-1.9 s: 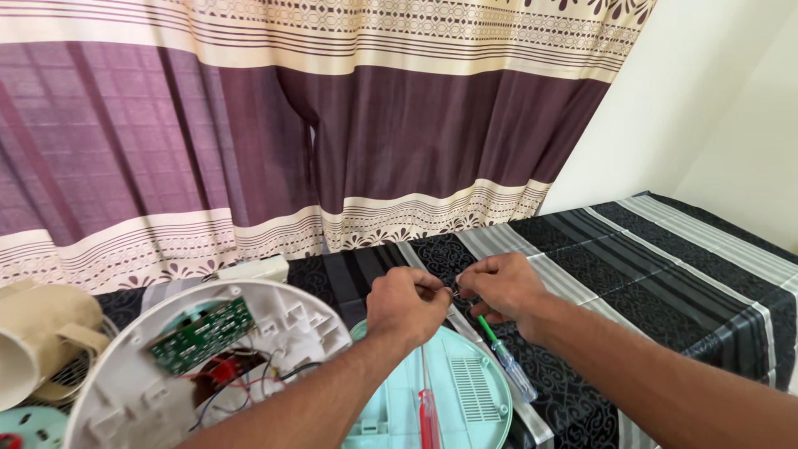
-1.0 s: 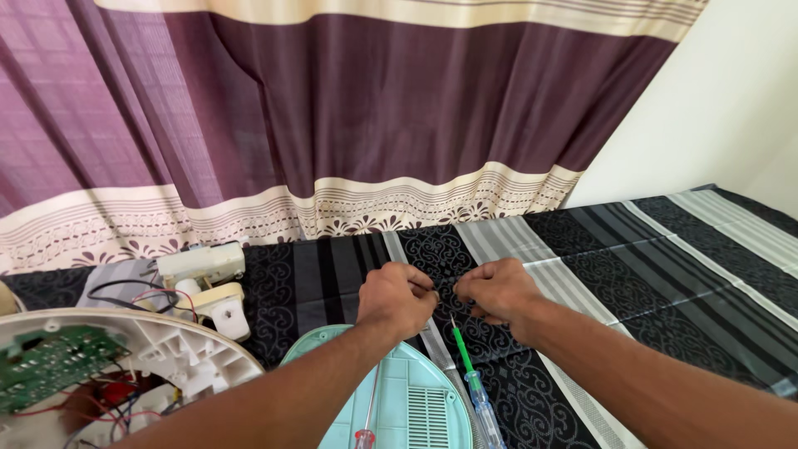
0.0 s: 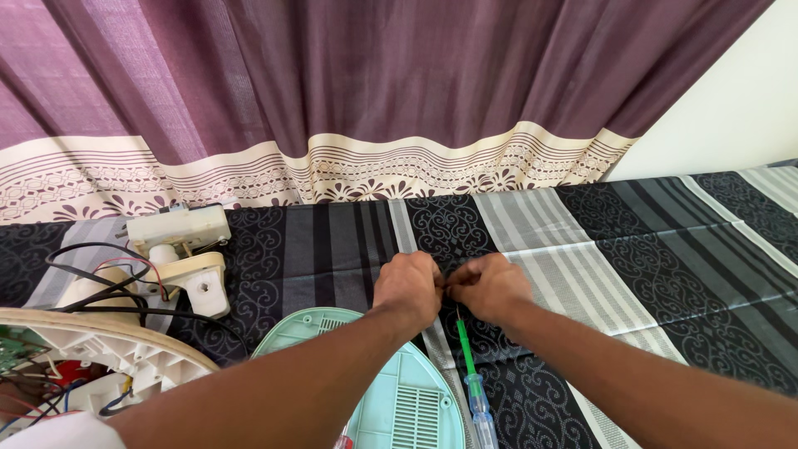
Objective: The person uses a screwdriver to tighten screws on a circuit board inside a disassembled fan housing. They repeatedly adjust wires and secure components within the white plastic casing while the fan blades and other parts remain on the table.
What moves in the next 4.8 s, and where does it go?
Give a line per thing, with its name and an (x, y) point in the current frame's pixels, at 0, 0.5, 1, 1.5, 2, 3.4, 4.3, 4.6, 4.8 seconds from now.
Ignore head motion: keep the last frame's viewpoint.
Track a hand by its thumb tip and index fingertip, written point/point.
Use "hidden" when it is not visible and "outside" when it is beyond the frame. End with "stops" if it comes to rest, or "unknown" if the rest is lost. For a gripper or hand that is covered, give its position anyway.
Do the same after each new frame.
small metal screw: hidden (445, 290) (419, 313) (325, 390) (143, 427) outside outside outside outside
white plastic fan housing with circuit board: (75, 380) (75, 380) (75, 380) (75, 380) (75, 380) (75, 380) (104, 388) stops
left hand: (436, 297)/(437, 287) (437, 292)/(439, 286) (410, 326)/(413, 315) (301, 405)/(303, 388) outside/(159, 419) unknown
right hand: (450, 294)/(451, 289) (452, 290)/(452, 291) (431, 316)/(427, 313) (337, 378)/(337, 386) (148, 444)/(163, 439) unknown

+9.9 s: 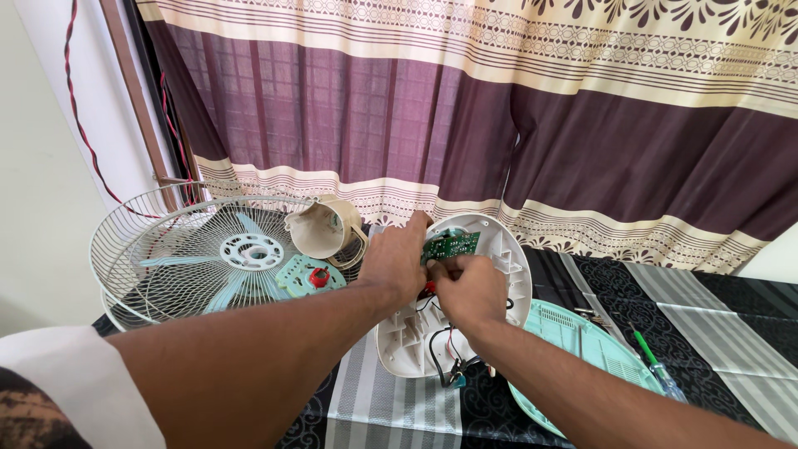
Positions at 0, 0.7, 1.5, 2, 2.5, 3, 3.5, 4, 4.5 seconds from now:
left hand: (423, 269)/(422, 226) (422, 269)/(423, 226) (426, 276)/(421, 229) (435, 258)/(417, 231) stops

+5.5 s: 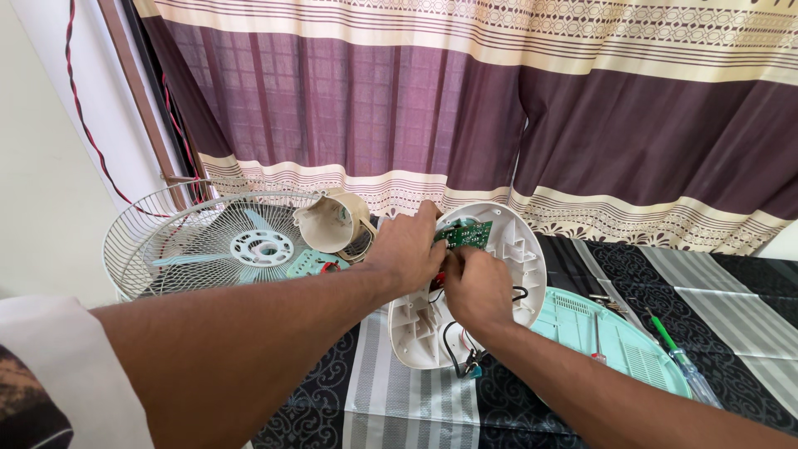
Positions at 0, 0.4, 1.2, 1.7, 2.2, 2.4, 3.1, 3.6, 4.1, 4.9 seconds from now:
left hand: (444, 244)/(429, 222) (440, 250)/(431, 219) (435, 262)/(426, 223) (433, 260)/(424, 225) (431, 259)/(424, 226) (431, 259)/(425, 225) (432, 260)/(424, 224) (430, 258)/(425, 223) (429, 259)/(422, 224) (455, 260)/(432, 218)
right hand: (450, 255)/(451, 268) (445, 263)/(450, 264) (445, 256)/(449, 256) (445, 253)/(448, 263) (445, 256)/(450, 260) (444, 254)/(448, 262) (444, 257)/(449, 258) (444, 254)/(448, 261) (443, 255)/(448, 261) (491, 257)/(491, 264)

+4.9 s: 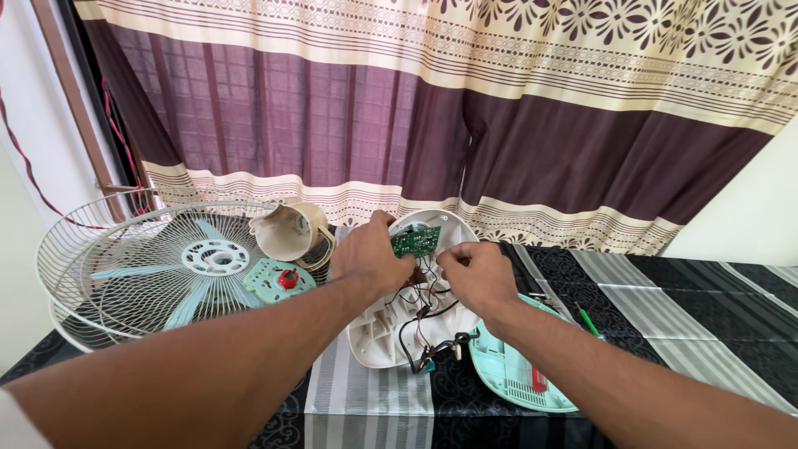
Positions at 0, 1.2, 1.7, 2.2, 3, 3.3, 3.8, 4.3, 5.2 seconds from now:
red-handled screwdriver: (537, 375) (537, 375) (537, 375) (537, 375) (542, 323) (523, 334) (480, 332) (453, 320) (433, 325)
left hand: (410, 261)/(388, 222) (537, 272)/(527, 259) (542, 303)/(533, 309) (535, 314)/(537, 340) (539, 298)/(538, 296) (510, 306)/(501, 303) (461, 299)/(455, 305) (453, 297)/(421, 272) (423, 291)/(410, 273)
right hand: (442, 257)/(443, 264) (543, 277)/(535, 286) (570, 298)/(556, 309) (547, 330)/(539, 336) (540, 302)/(534, 295) (507, 312)/(504, 303) (479, 315)/(478, 324) (469, 323)/(465, 333) (452, 326)/(446, 336)

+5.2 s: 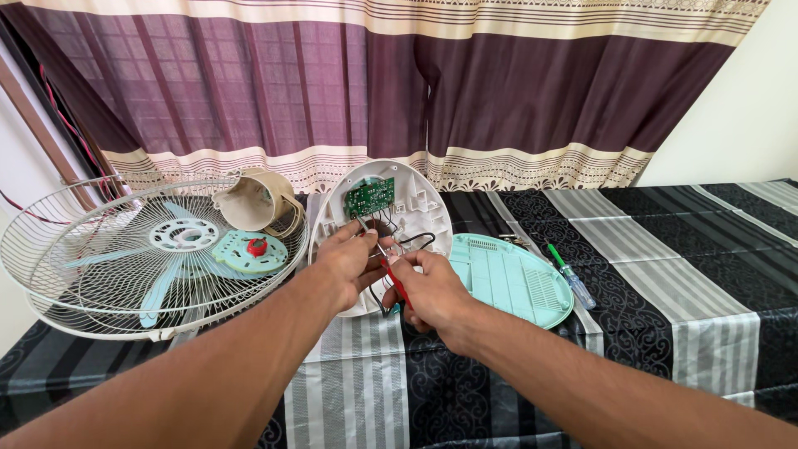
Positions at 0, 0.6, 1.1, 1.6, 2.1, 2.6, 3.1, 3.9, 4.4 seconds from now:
red-handled screwdriver: (387, 266) (389, 262) (389, 261) (393, 253) (395, 259) (391, 250) (392, 257) (389, 246) (394, 250)
left hand: (373, 235)/(363, 222) (370, 236)/(361, 223) (370, 236)/(362, 223) (367, 232)/(369, 220) (373, 227)/(382, 226) (370, 222)/(383, 229) (370, 233)/(377, 228) (345, 215)/(340, 182) (352, 220)/(338, 185)
right hand: (391, 258)/(391, 270) (390, 264)/(392, 270) (390, 268)/(396, 268) (395, 261)/(401, 276) (410, 249)/(394, 275) (396, 256)/(400, 274) (405, 255)/(388, 281) (389, 261)/(406, 268) (398, 246)/(390, 261)

